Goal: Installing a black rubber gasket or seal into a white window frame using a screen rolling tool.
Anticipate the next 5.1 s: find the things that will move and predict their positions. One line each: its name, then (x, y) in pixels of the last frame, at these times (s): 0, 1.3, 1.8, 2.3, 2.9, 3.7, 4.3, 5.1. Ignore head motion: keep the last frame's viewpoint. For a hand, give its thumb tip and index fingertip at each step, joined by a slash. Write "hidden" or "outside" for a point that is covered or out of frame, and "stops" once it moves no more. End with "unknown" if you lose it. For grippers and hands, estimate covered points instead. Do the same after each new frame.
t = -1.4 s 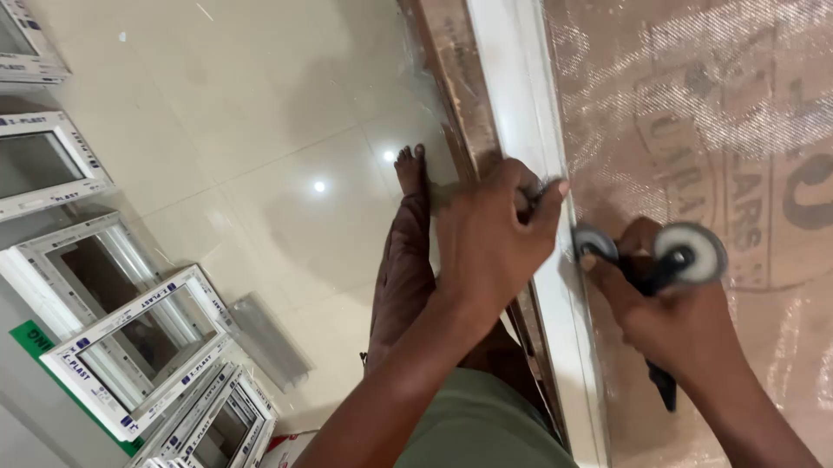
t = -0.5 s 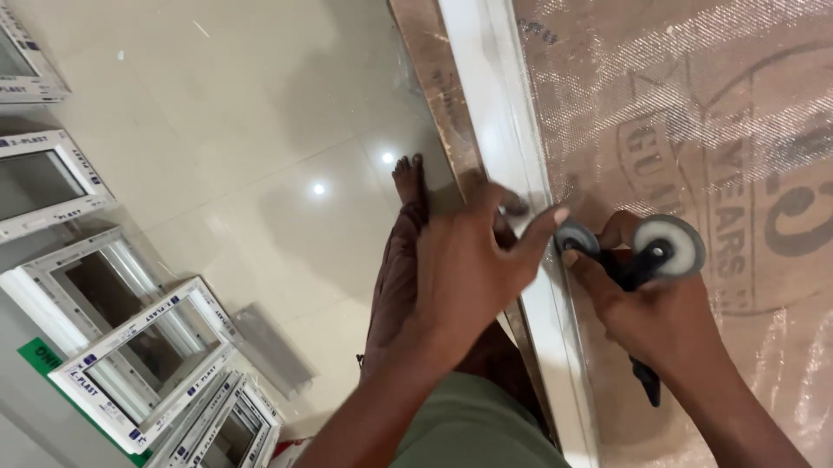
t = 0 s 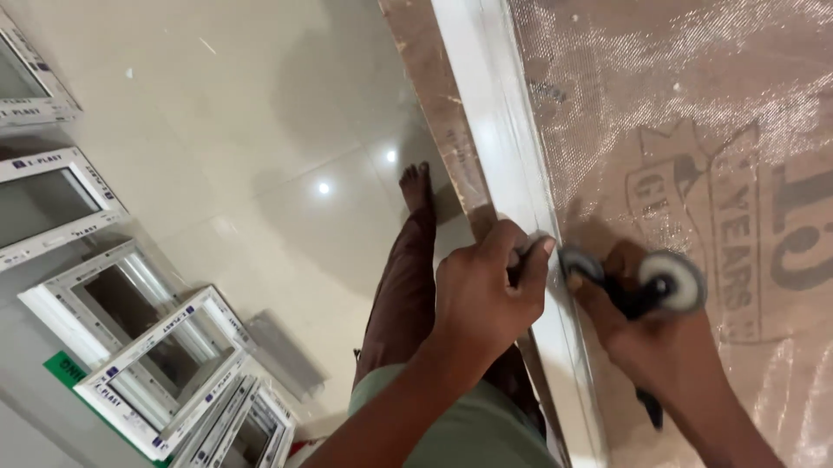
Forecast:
black two-wheeled screen rolling tool: (633, 302) (628, 287) (621, 267) (619, 242) (615, 235) (620, 232) (620, 228) (616, 198)
left hand: (549, 246)/(521, 258) (537, 201)/(515, 214) (529, 206)/(503, 219) (529, 186)/(502, 207) (519, 190)/(498, 204) (520, 170)/(492, 185) (517, 146)/(483, 165) (513, 129)/(488, 145)
right hand: (575, 283)/(605, 294) (575, 273)/(606, 288) (564, 253)/(595, 261) (563, 228)/(590, 239) (557, 219)/(584, 230) (558, 221)/(591, 223) (552, 213)/(589, 223) (552, 185)/(583, 195)

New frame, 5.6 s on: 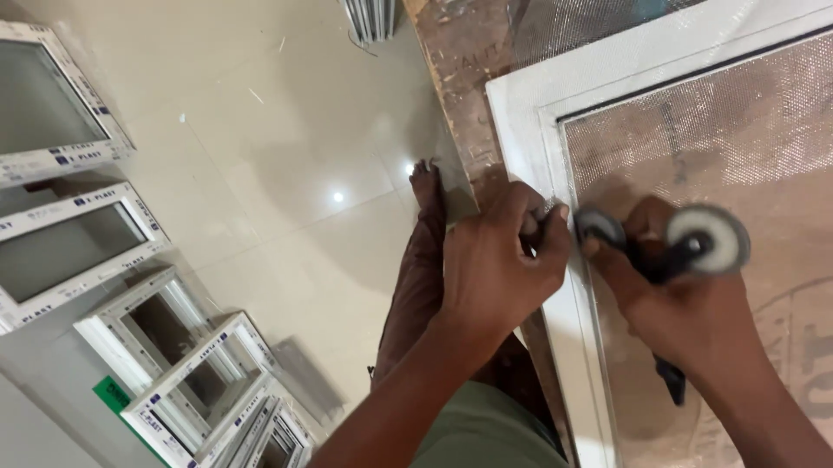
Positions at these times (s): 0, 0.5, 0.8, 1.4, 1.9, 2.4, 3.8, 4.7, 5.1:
black two-wheeled screen rolling tool: (660, 265) (660, 266) (661, 251) (659, 229) (656, 182) (651, 175) (648, 398) (639, 397) (656, 447)
left hand: (562, 213)/(536, 220) (557, 182)/(528, 208) (561, 184)/(533, 199) (552, 156)/(522, 174) (544, 149)/(520, 168) (546, 146)/(519, 174) (578, 222)/(518, 164) (592, 348)/(557, 331) (600, 367)/(555, 325)
right hand: (591, 250)/(625, 261) (591, 249)/(625, 254) (593, 234)/(627, 241) (592, 219)/(630, 229) (587, 174)/(616, 188) (578, 163)/(611, 179) (604, 390)/(627, 394) (600, 390)/(628, 401) (624, 443)/(642, 436)

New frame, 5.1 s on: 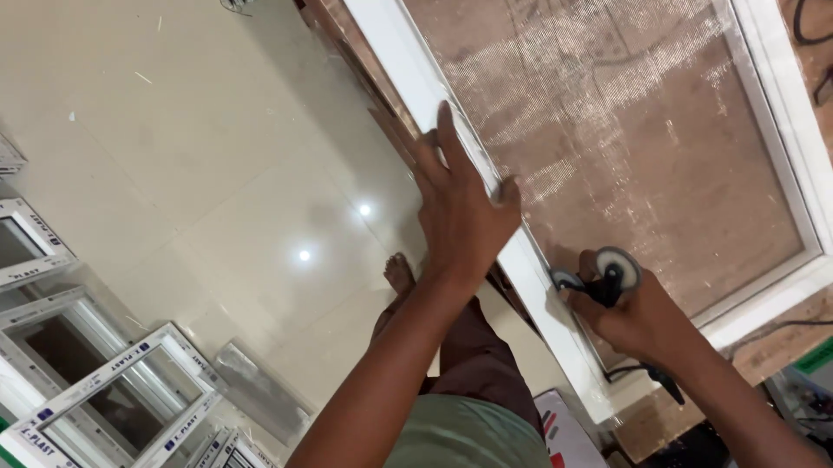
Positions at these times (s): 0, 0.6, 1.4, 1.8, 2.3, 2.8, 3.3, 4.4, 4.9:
black two-wheeled screen rolling tool: (604, 292) (613, 366) (594, 320) (593, 316) (595, 324) (684, 346) (661, 369) (619, 356) (618, 367)
long black rubber gasket cord: (781, 326) (781, 326) (781, 326) (781, 326) (781, 326) (825, 309) (778, 309) (653, 272) (773, 65)
left hand: (511, 181)/(439, 105) (471, 162)/(394, 87) (549, 268)/(482, 185) (536, 260)/(470, 197) (542, 275)/(504, 255) (593, 324)/(599, 299) (580, 315)/(583, 303) (567, 238)/(560, 232) (735, 93)/(728, 44)
right hand: (571, 299)/(588, 287) (582, 371)/(594, 356) (568, 329)/(588, 326) (569, 325)/(586, 322) (575, 332)/(580, 315) (641, 346)/(659, 336) (621, 364)/(633, 355) (592, 359)/(613, 356) (592, 373)/(604, 351)

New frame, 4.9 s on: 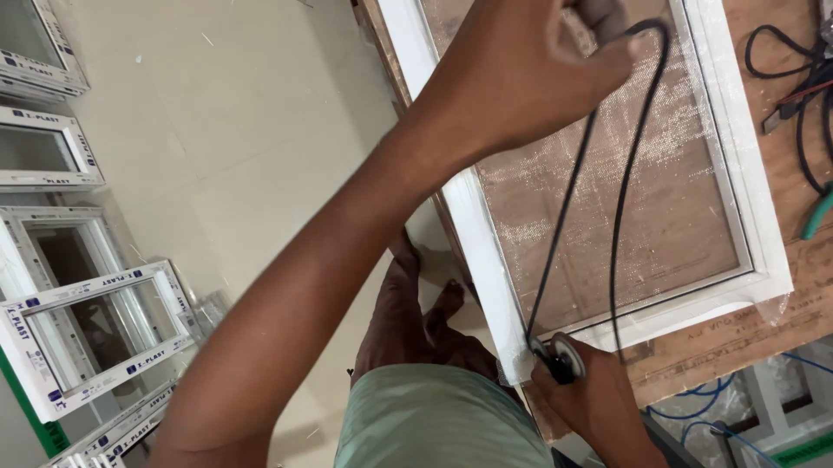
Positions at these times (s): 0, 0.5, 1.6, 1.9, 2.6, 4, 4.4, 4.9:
black two-wheeled screen rolling tool: (557, 364) (560, 373) (572, 391) (579, 391) (578, 400) (569, 387) (568, 370) (560, 348)
long black rubber gasket cord: (657, 29) hidden (517, 203) (517, 203) (517, 203) (517, 203) (517, 203) (497, 209)
right hand: (531, 365)/(547, 348) (536, 375)/(553, 350) (542, 388)/(565, 384) (550, 388)/(567, 391) (550, 392)/(568, 395) (544, 376)/(558, 382) (540, 363)/(556, 371) (530, 346)/(544, 356)

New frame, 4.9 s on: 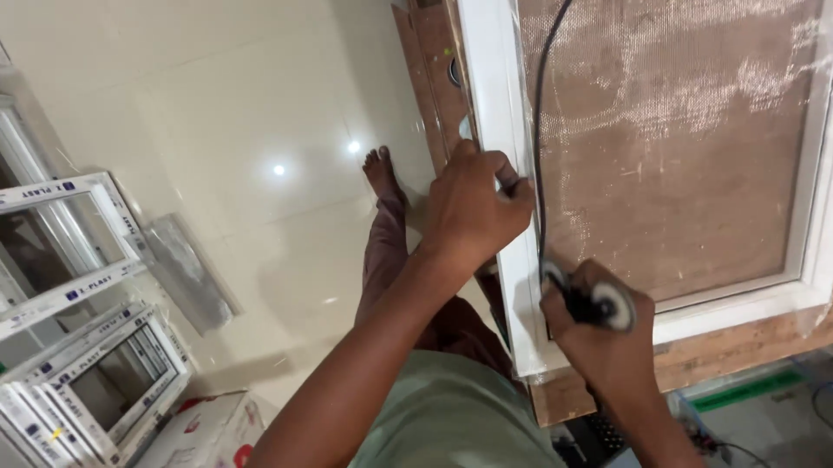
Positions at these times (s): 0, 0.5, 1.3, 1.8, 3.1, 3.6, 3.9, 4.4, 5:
black two-wheeled screen rolling tool: (583, 304) (584, 316) (586, 306) (589, 289) (608, 221) (656, 370) (632, 399) (634, 412) (622, 386)
long black rubber gasket cord: (538, 137) (554, 130) (541, 125) (547, 111) (588, 88) (600, 143) (574, 167) (568, 190) (551, 178)
left hand: (525, 190)/(502, 194) (528, 194)/(508, 202) (528, 191)/(508, 198) (533, 201)/(511, 196) (522, 202)/(506, 171) (516, 205)/(499, 173) (518, 203)/(498, 173) (525, 200)/(495, 158) (546, 233)/(524, 247)
right hand: (549, 299)/(564, 310) (552, 314)/(563, 324) (550, 281)/(566, 296) (552, 275)/(572, 292) (564, 209)/(586, 171) (609, 339)/(628, 316) (596, 381)/(606, 361) (600, 400)/(611, 377) (598, 366)/(610, 341)

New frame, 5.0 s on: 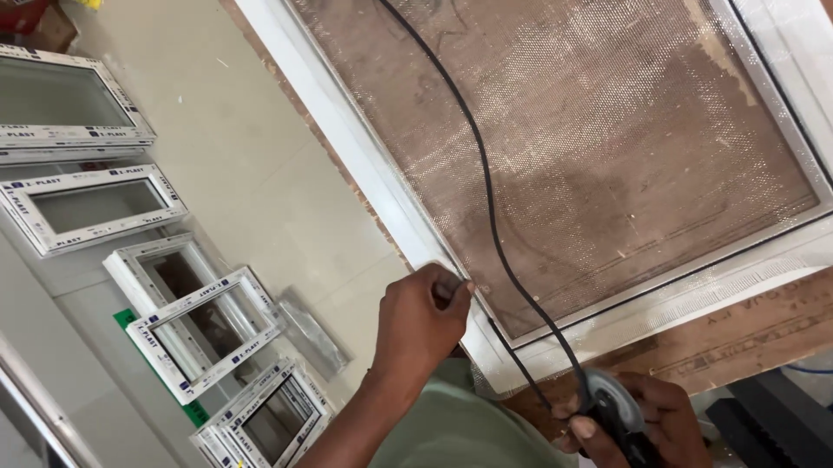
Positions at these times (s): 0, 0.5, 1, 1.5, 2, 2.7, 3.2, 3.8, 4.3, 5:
black two-wheeled screen rolling tool: (622, 426) (624, 417) (625, 402) (639, 399) (581, 354) (569, 397) (563, 398) (567, 408) (555, 385) (555, 370)
long black rubber gasket cord: (493, 227) (486, 224) (479, 229) (468, 257) (448, 308) (334, 201) (355, 244) stops
left hand: (473, 287)/(458, 302) (461, 284)/(455, 298) (466, 287)/(454, 300) (480, 298)/(461, 312) (514, 345)/(488, 300) (435, 107)/(428, 90) unknown
right hand: (587, 406)/(611, 376) (590, 400)/(611, 364) (579, 372)/(597, 346) (593, 356)/(628, 325) (527, 331)/(545, 289) (538, 391)/(552, 367) (532, 384)/(553, 382) (534, 389)/(550, 387) (526, 370)/(541, 372) (518, 351)/(535, 361)

